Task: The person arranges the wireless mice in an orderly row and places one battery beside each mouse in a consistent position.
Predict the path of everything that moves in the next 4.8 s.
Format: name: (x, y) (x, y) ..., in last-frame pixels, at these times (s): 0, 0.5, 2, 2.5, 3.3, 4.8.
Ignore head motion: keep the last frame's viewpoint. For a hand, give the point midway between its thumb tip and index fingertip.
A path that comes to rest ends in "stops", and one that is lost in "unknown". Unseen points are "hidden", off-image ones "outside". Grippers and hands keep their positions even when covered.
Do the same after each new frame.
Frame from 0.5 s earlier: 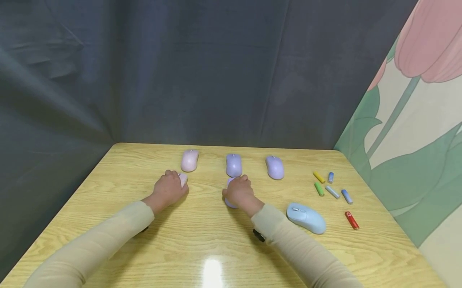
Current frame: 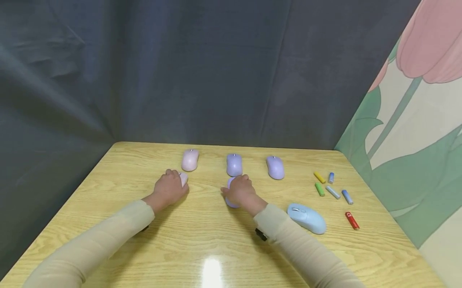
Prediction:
right hand: (237, 186) (239, 183) (271, 188) (287, 199) (297, 213) (297, 206)

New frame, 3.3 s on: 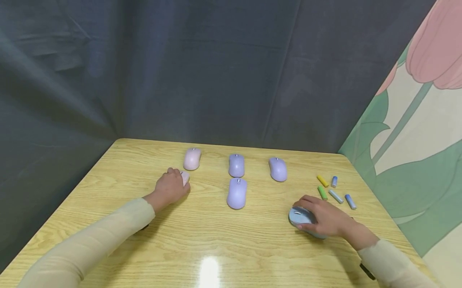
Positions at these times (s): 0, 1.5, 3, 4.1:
light blue wireless mouse: (308, 222) (304, 215) (287, 197) (286, 197)
right hand: (299, 216) (300, 210) (291, 188) (288, 190)

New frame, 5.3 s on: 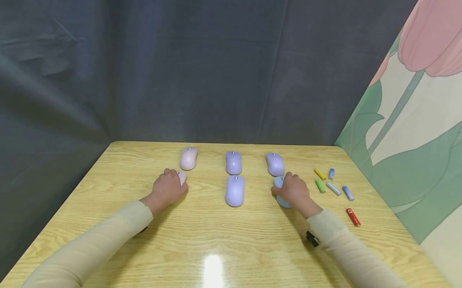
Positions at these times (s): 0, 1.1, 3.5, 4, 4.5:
right hand: (286, 185) (287, 182) (356, 217) unknown

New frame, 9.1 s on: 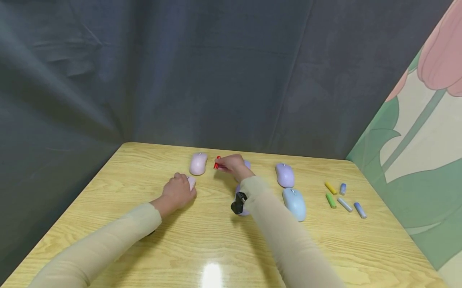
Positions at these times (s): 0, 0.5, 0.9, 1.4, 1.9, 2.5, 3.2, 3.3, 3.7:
red battery: (217, 162) (212, 167) stops

